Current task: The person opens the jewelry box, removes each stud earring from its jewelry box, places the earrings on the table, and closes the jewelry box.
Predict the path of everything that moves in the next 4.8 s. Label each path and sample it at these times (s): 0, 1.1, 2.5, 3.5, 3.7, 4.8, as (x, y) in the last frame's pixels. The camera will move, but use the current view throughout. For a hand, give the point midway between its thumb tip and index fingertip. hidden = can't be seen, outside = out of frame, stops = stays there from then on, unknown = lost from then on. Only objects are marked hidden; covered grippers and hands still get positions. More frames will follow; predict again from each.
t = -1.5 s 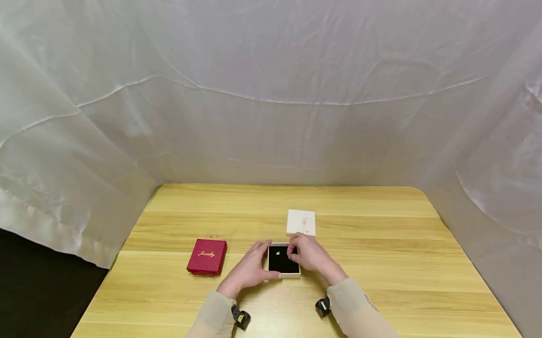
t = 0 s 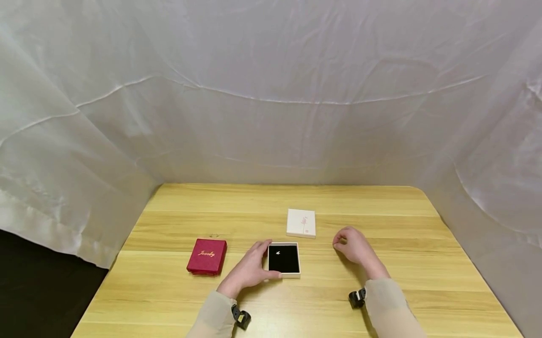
small silver stud earring: (278, 253) (278, 253) (278, 253) (278, 254) (278, 253) (294, 250)
right hand: (336, 244) (336, 235) (282, 252) (281, 255) (281, 255) (295, 250)

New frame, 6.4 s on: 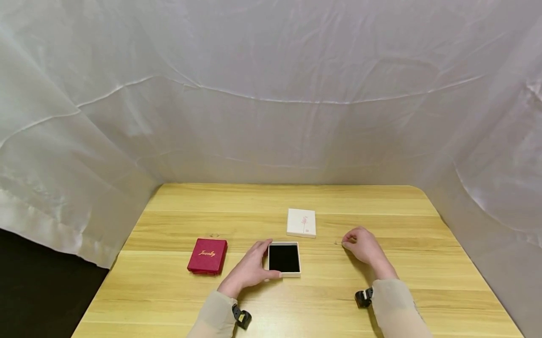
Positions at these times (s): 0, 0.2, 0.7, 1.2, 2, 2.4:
right hand: (345, 244) (345, 244) (345, 242) (336, 231) (308, 222) unknown

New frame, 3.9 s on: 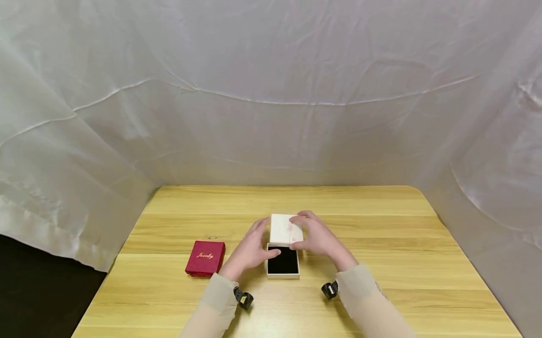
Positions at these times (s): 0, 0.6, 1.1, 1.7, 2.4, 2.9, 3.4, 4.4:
white box lid with pink print: (286, 229) (283, 236) (283, 247) (283, 254) (283, 258) stops
white box base with black insert: (283, 261) (283, 261) (283, 261) (283, 261) (283, 261) (283, 261) (283, 261) (284, 276)
left hand: (277, 233) (273, 236) (273, 247) (273, 253) (275, 257) (275, 258) (275, 260) (274, 255)
right hand: (292, 233) (288, 241) (288, 251) (288, 257) (288, 260) (287, 263) (288, 264) (291, 257)

